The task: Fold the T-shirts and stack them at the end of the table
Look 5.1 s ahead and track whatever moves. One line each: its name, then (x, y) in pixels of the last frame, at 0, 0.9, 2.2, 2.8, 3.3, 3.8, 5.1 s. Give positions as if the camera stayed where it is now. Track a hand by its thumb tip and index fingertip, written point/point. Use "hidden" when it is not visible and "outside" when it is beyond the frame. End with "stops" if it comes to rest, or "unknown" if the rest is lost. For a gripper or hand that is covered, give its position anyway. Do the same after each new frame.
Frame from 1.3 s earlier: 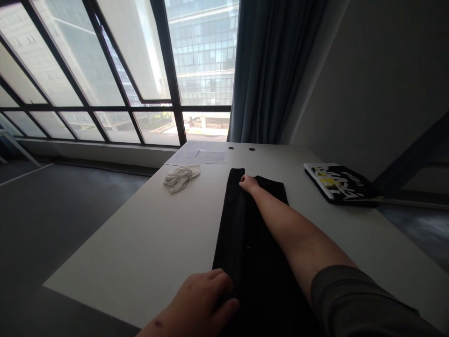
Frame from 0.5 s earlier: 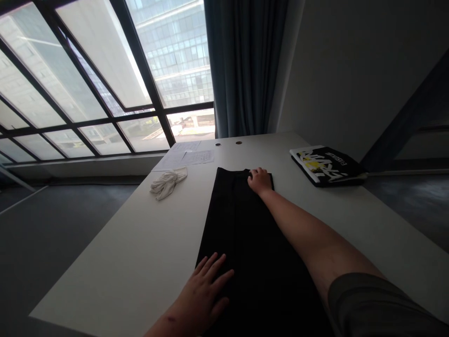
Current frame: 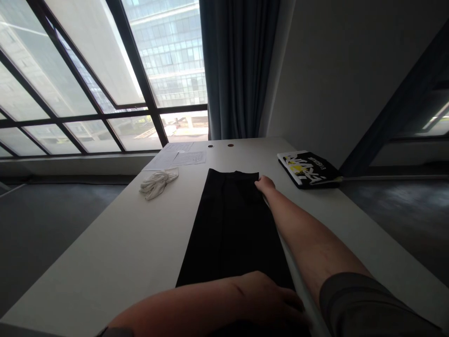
black T-shirt: (235, 232) (221, 241) (222, 231) (227, 234) (227, 230) (227, 231) (227, 259)
left hand: (290, 333)/(310, 323) outside/(224, 322) (202, 316)/(224, 278) (196, 266)/(203, 261) (204, 258)/(204, 238) (205, 269)/(206, 259) (207, 198)/(205, 191)
right hand: (256, 183)/(257, 181) (224, 184)/(226, 179) (255, 300)/(238, 291) (258, 264)/(260, 270) (255, 250)/(253, 233) (254, 265)/(250, 244) (234, 199)/(234, 193)

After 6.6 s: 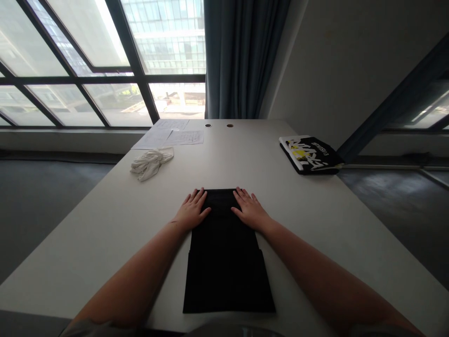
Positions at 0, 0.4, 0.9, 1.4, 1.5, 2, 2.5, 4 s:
black T-shirt: (226, 248) (226, 247) (225, 247) (225, 233) (225, 232) (231, 237) (240, 240) (229, 248)
left hand: (209, 209)/(208, 193) (192, 221)/(195, 204) (194, 317)/(201, 294) (210, 282)/(214, 263) (219, 282)/(224, 263) (190, 283)/(208, 277) (202, 224)/(206, 225) (228, 220)/(224, 212)
right hand: (233, 207)/(233, 192) (247, 208)/(245, 192) (266, 317)/(253, 297) (265, 279)/(247, 266) (264, 278)/(249, 269) (279, 288)/(267, 285) (277, 230)/(272, 235) (246, 222)/(241, 206)

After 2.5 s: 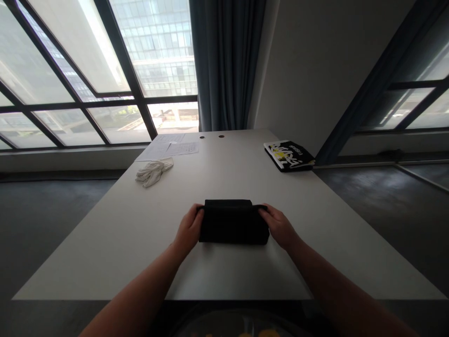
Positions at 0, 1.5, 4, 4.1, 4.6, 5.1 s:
black T-shirt: (232, 222) (225, 233) (289, 149) stops
left hand: (201, 210)/(205, 212) (223, 211)/(219, 206) (220, 210)/(218, 213) (220, 210)/(219, 213) (186, 187)/(187, 181) (164, 178)/(162, 176)
right hand: (258, 209)/(256, 215) (238, 212)/(233, 199) (290, 160)/(300, 153) (286, 162)/(294, 156) (263, 186)/(267, 174) (241, 208)/(239, 199)

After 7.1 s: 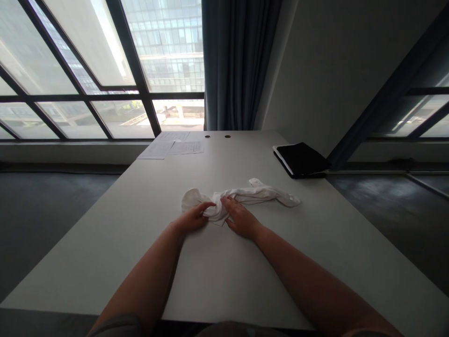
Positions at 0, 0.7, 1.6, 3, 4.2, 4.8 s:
white T-shirt: (235, 198) (237, 201) (232, 231) (214, 204) (213, 235) (219, 231)
left hand: (206, 219)/(214, 205) (196, 204)/(194, 203) (201, 212)/(201, 196) (225, 241)/(231, 222) (183, 263)/(186, 241) (200, 189)/(198, 183)
right hand: (229, 219)/(220, 201) (245, 208)/(249, 213) (211, 243)/(204, 240) (263, 248)/(270, 249) (242, 266)/(237, 241) (237, 179)/(237, 174)

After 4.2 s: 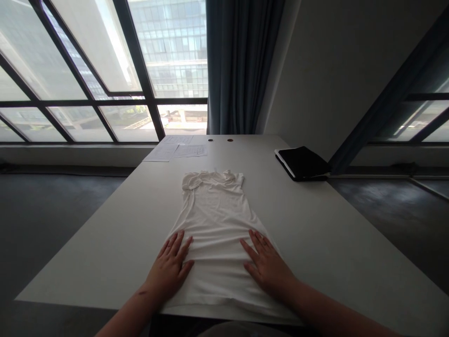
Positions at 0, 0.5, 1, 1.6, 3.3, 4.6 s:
white T-shirt: (217, 234) (222, 231) (217, 230) (220, 227) (214, 223) (216, 226)
left hand: (188, 261)/(191, 239) (204, 190)/(202, 184) unknown
right hand: (245, 265)/(240, 241) (240, 180)/(240, 176) (268, 179)/(268, 178) (227, 179)/(226, 173) (260, 172)/(261, 171) (264, 179)/(265, 178)

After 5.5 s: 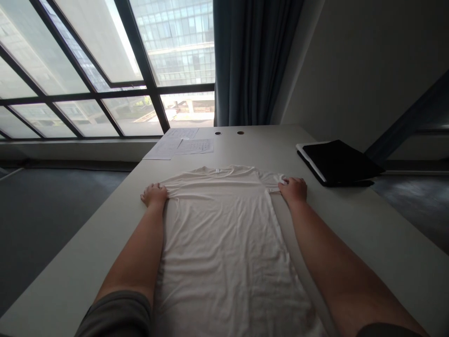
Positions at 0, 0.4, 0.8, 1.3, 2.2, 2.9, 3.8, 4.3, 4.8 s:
white T-shirt: (224, 239) (221, 237) (225, 235) (228, 234) (224, 234) (227, 237) (218, 257) (211, 251) (203, 250)
left hand: (161, 187)/(160, 184) (162, 183)/(157, 177) (187, 176)/(184, 163) (198, 180)/(195, 173) (199, 180)/(196, 173) (201, 179)/(196, 172) (157, 305)/(159, 276) (144, 312)/(146, 296) (133, 317)/(132, 322)
right hand: (280, 184)/(283, 182) (281, 179)/(284, 172) (278, 181)/(276, 177) (280, 181)/(276, 175) (234, 199)/(232, 184) (245, 185)/(246, 176) (257, 245)/(253, 234) (175, 186)/(178, 182) (178, 175)/(183, 174)

